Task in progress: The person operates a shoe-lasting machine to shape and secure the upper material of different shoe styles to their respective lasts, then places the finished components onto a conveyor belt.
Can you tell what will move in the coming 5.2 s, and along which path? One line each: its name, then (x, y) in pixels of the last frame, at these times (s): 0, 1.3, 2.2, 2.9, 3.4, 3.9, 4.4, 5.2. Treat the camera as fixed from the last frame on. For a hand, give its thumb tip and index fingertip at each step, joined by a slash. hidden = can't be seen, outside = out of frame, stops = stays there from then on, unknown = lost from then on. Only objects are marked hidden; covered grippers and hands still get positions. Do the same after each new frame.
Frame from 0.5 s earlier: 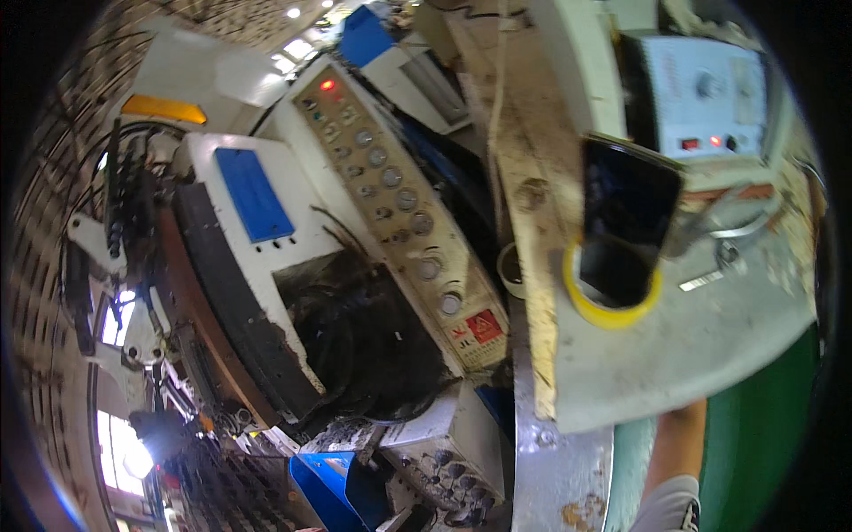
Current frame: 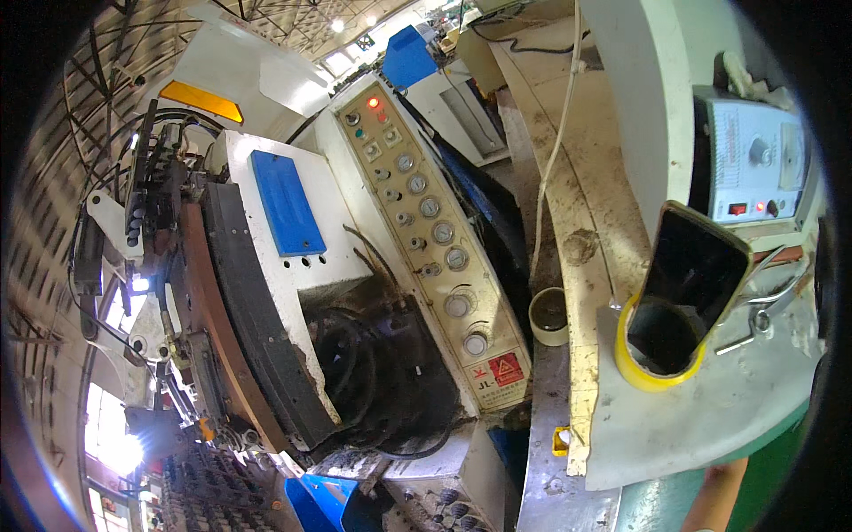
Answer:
grey lace-up shoe on a last: hidden outside (237, 499) (244, 484) (247, 484) (255, 486) (230, 491) (230, 491)
white work glove with blue cuff: hidden outside (296, 527) (307, 514) (307, 512) (305, 511) outside outside
left hand: outside outside (266, 466)/(273, 461) (270, 474)/(292, 476) (278, 473)/(300, 475) (292, 475)/(312, 479) (262, 499)/(277, 485) (297, 506)/(265, 475)
right hand: (722, 424)/(732, 416) outside (273, 495)/(294, 478) (291, 474)/(296, 473) (294, 474)/(298, 476) (293, 474)/(295, 477) outside outside

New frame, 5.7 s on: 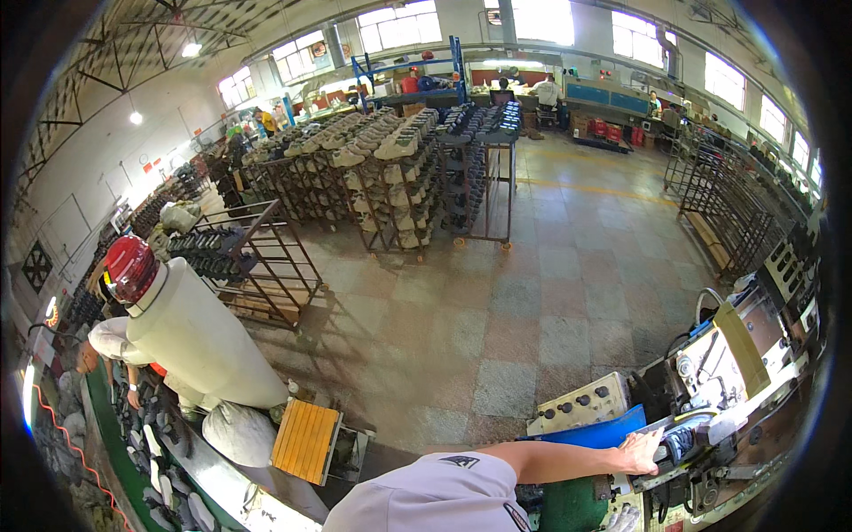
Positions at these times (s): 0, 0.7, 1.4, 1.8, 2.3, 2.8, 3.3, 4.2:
grey lace-up shoe on a last: (679, 442) outside outside outside outside outside outside hidden
white work glove with blue cuff: (622, 519) outside outside outside outside outside outside hidden
left hand: (651, 471)/(662, 424) (593, 500)/(593, 513) outside outside outside outside outside unknown
right hand: (606, 518)/(630, 513) outside/(653, 526) outside outside outside outside outside unknown

